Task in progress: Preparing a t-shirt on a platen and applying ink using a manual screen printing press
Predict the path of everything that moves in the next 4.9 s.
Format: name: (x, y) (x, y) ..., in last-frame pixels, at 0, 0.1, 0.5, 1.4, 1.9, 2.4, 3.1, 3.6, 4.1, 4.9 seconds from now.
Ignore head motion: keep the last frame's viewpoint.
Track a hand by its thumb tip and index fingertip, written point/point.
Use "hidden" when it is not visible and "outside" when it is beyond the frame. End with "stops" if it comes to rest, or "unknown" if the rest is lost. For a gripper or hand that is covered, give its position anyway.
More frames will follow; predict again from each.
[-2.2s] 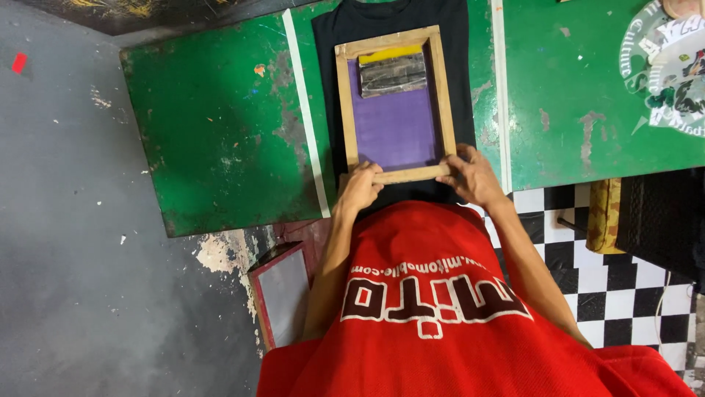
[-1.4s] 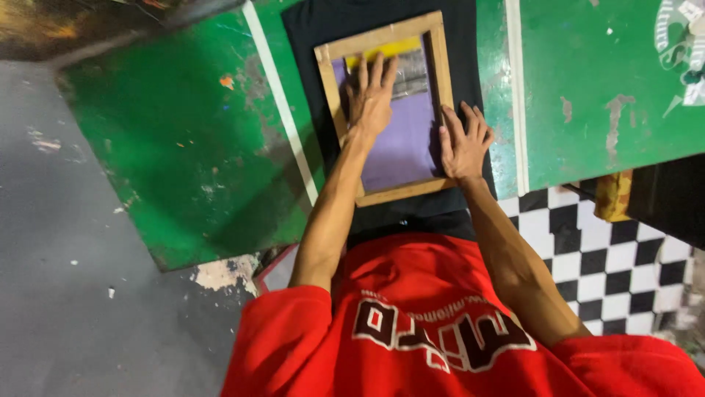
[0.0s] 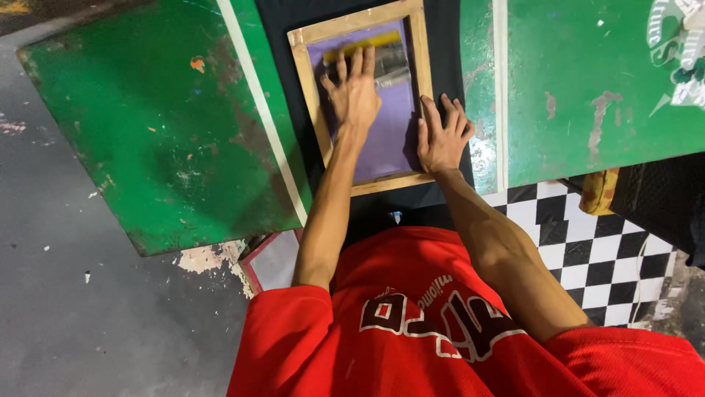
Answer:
wooden screen frame with purple mesh: (363, 97) (364, 98) (365, 98) (367, 99) (364, 101) (367, 101) (364, 101) (365, 106) (369, 109) (363, 118)
squeegee with yellow blade: (369, 62) (372, 97) (370, 139) (373, 155) (364, 71) (373, 153) (372, 171) (367, 71) (356, 70) (356, 70)
left hand: (369, 95)/(370, 50) (374, 127)/(375, 83) (373, 160)/(374, 120) (375, 175)/(375, 135) (363, 102)/(365, 55) (375, 170)/(375, 133) (375, 185)/(377, 150) (371, 105)/(370, 59) (368, 158)/(361, 124) (355, 197)/(353, 178)
right hand: (419, 121)/(423, 97) (419, 121)/(423, 97) (419, 119)/(423, 96) (422, 122)/(426, 99) (421, 121)/(424, 99) (420, 120)/(423, 97) (417, 122)/(420, 99) (418, 127)/(424, 106) (419, 128)/(423, 107) (408, 198)/(412, 177)

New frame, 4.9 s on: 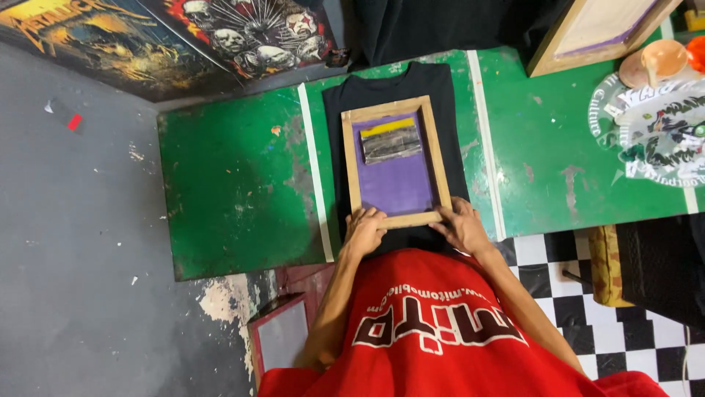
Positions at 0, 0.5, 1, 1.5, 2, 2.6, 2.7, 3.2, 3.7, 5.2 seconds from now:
wooden screen frame with purple mesh: (394, 163) (400, 161) (394, 164) (386, 157) (395, 153) (454, 179) (471, 180) (540, 178) (540, 181) (454, 41)
black t-shirt: (391, 88) (391, 88) (391, 88) (391, 88) (391, 88) (391, 88) (391, 88) (391, 88) (391, 88) (372, 163)
left hand: (385, 232)/(384, 216) (388, 220)/(383, 205) (382, 228)/(382, 213) (378, 216)/(377, 204) (361, 166)/(349, 161) (412, 186)/(399, 177) (433, 188)/(420, 177) (503, 186)/(485, 175) (508, 191)/(480, 179) (328, 181)/(323, 185)
right hand: (431, 227)/(435, 212) (440, 218)/(445, 201) (432, 224)/(434, 208) (421, 222)/(427, 201) (430, 159)/(446, 145) (494, 180)/(509, 171) (519, 185)/(532, 178) (600, 184)/(607, 177) (594, 191)/(607, 182) (426, 166)/(429, 170)

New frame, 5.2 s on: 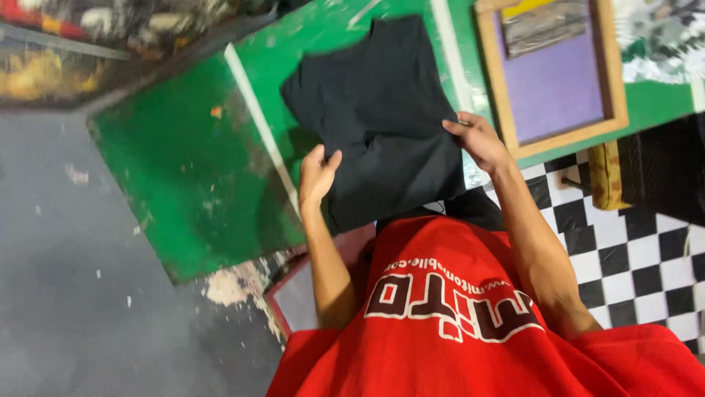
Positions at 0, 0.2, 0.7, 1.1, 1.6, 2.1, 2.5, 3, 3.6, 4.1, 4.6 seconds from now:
black t-shirt: (380, 127) (415, 144) (571, 74) (610, 85) (604, 23) (578, 61) (617, 54) (618, 129) (549, 100) (435, 93) (320, 96)
pile of black t-shirts: outside outside outside outside outside (586, 50) (644, 43) (683, 119) (597, 98) (413, 99) (173, 96)
left hand: (335, 155)/(330, 159) (346, 159)/(341, 147) outside outside outside (600, 21)/(594, 32) outside/(651, 19) (669, 104)/(652, 110) (489, 125)/(478, 121) (279, 170)/(275, 168) (213, 151)/(212, 157)
right hand: (443, 122)/(446, 126) (515, 123)/(512, 120) outside outside outside outside outside outside (600, 217)/(585, 211) (525, 116)/(487, 88) outside

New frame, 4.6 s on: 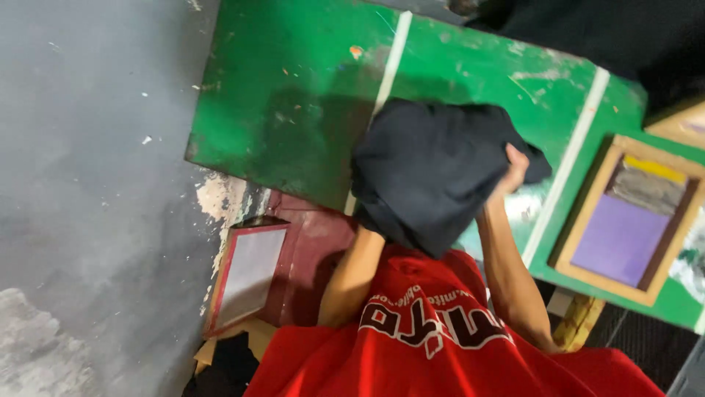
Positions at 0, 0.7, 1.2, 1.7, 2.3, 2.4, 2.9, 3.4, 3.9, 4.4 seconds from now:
black t-shirt: (435, 171) (295, 50) (306, 57) (299, 39) (377, 107) (399, 110) (449, 123) (422, 117) (429, 110) (450, 47)
pile of black t-shirts: (432, 176) outside stops
left hand: (357, 162)/(351, 163) (348, 134)/(347, 134) (347, 123)/(356, 124) (335, 108)/(340, 100) (339, 119)/(338, 111) (343, 118)/(343, 110) (358, 132)/(356, 122) (372, 112)/(373, 104) (433, 102)/(437, 99) (483, 3)/outside
right hand: (509, 139)/(499, 140) (333, 122)/(329, 86) (330, 91)/(336, 77) (305, 69)/(318, 68) (443, 76)/(445, 76) (484, 78)/(474, 85) (542, 122)/(542, 114) (466, 129)/(471, 123) (443, 121)/(446, 122) (468, 73)/(470, 78)

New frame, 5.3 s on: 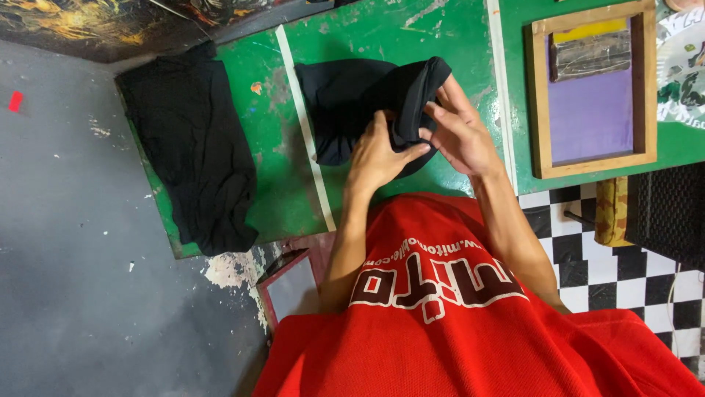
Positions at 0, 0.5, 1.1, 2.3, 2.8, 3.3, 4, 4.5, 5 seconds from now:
black t-shirt: (374, 110) (377, 116) (383, 115) (398, 128) (397, 120) (397, 116) (400, 126) (412, 114) (402, 120)
left hand: (421, 140)/(394, 116) (353, 112)/(350, 81) (376, 89)/(356, 56) (374, 90)/(374, 67) (379, 122)/(380, 116) (404, 136)/(389, 113) (369, 120)/(390, 119) (394, 119)/(393, 114) (350, 124)/(344, 107)
right hand: (434, 109)/(435, 64) (424, 122)/(440, 75) (404, 136)/(403, 133) (416, 148)/(403, 109) (424, 136)/(425, 79) (460, 60)/(457, 79) (470, 114)/(414, 132) (395, 116)/(404, 124) (426, 108)/(442, 126)

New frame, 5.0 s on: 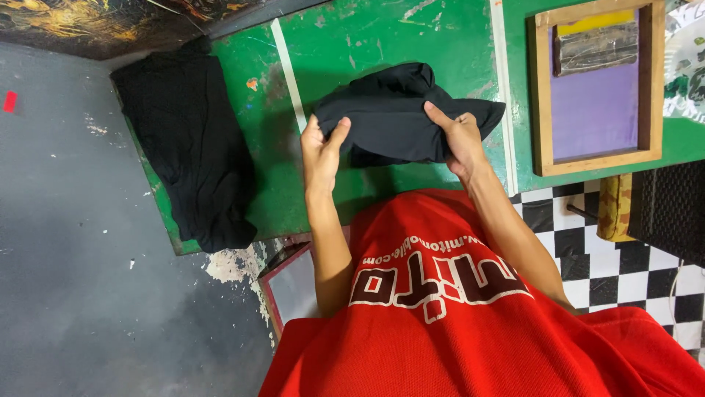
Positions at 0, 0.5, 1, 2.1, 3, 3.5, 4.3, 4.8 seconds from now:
black t-shirt: (397, 116) (403, 118) (405, 121) (404, 121) (411, 114) (414, 117) (417, 119) (415, 113)
left hand: (344, 121)/(337, 103) (342, 140)/(346, 115) (354, 144)/(357, 141) (334, 129)/(351, 124) (413, 147)/(415, 121) (407, 148)/(402, 135) (375, 122)/(381, 104) (403, 143)/(392, 146)
right hand: (421, 103)/(438, 121) (453, 116)/(471, 120) (457, 138)/(449, 129) (414, 134)/(429, 111) (414, 142)/(405, 141) (411, 149)/(409, 152) (485, 77)/(476, 82) (418, 115)/(430, 88)

